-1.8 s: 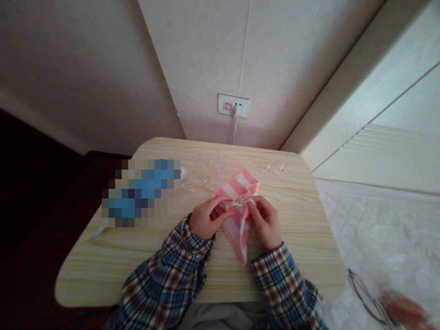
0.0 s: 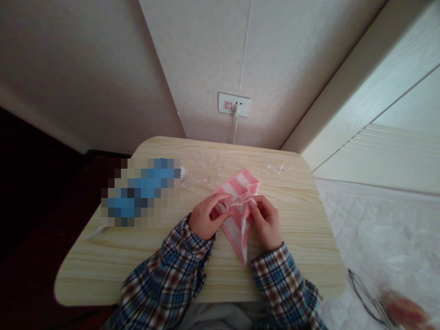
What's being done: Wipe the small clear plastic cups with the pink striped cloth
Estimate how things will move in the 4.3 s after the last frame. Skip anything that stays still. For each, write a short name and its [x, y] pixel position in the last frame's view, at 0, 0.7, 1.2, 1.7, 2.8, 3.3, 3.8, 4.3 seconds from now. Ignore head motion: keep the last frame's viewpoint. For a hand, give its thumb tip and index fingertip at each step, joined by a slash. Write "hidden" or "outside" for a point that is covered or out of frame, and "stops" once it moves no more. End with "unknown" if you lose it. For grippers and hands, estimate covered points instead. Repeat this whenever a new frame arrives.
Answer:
left hand: [231, 213]/[231, 198] [234, 215]/[231, 203] [236, 220]/[230, 212] [234, 215]/[232, 203] stops

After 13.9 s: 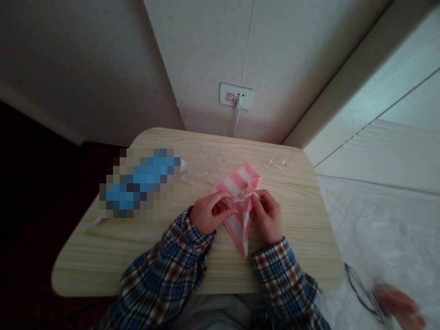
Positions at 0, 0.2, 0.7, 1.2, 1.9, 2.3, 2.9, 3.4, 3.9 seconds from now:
left hand: [237, 213]/[233, 200] [238, 214]/[233, 204] [237, 211]/[234, 200] [235, 209]/[234, 201] [233, 207]/[233, 202] [233, 207]/[233, 203] [232, 207]/[232, 203] [231, 205]/[231, 202] [229, 203]/[227, 202]
right hand: [254, 198]/[249, 199] [255, 198]/[250, 199] [254, 198]/[249, 199] [254, 198]/[250, 199] [253, 199]/[248, 199] [252, 199]/[248, 200] [254, 199]/[246, 200] [255, 200]/[244, 201] [248, 201]/[241, 203]

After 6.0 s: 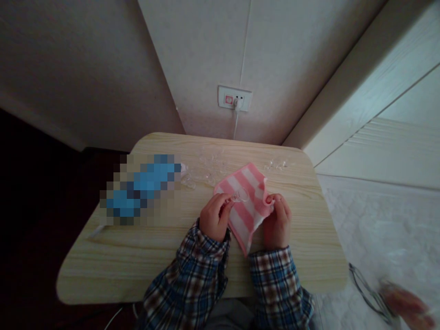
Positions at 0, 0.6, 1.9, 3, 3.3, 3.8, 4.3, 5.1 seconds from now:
small clear plastic stemmed cup: [235, 200] [237, 206] [233, 204] [241, 212] [239, 218] [227, 197] [229, 200] [224, 203]
left hand: [232, 204]/[235, 200] [233, 206]/[238, 200] [230, 207]/[229, 196] [239, 211]/[241, 216] [236, 208]/[234, 221] [223, 200]/[227, 198] [232, 204]/[233, 199] [227, 207]/[230, 200]
right hand: [278, 199]/[269, 205] [257, 202]/[258, 194] [253, 205]/[251, 207] [271, 201]/[266, 206] [257, 203]/[252, 202] [254, 205]/[243, 202] [247, 206]/[241, 202] [242, 207]/[237, 203]

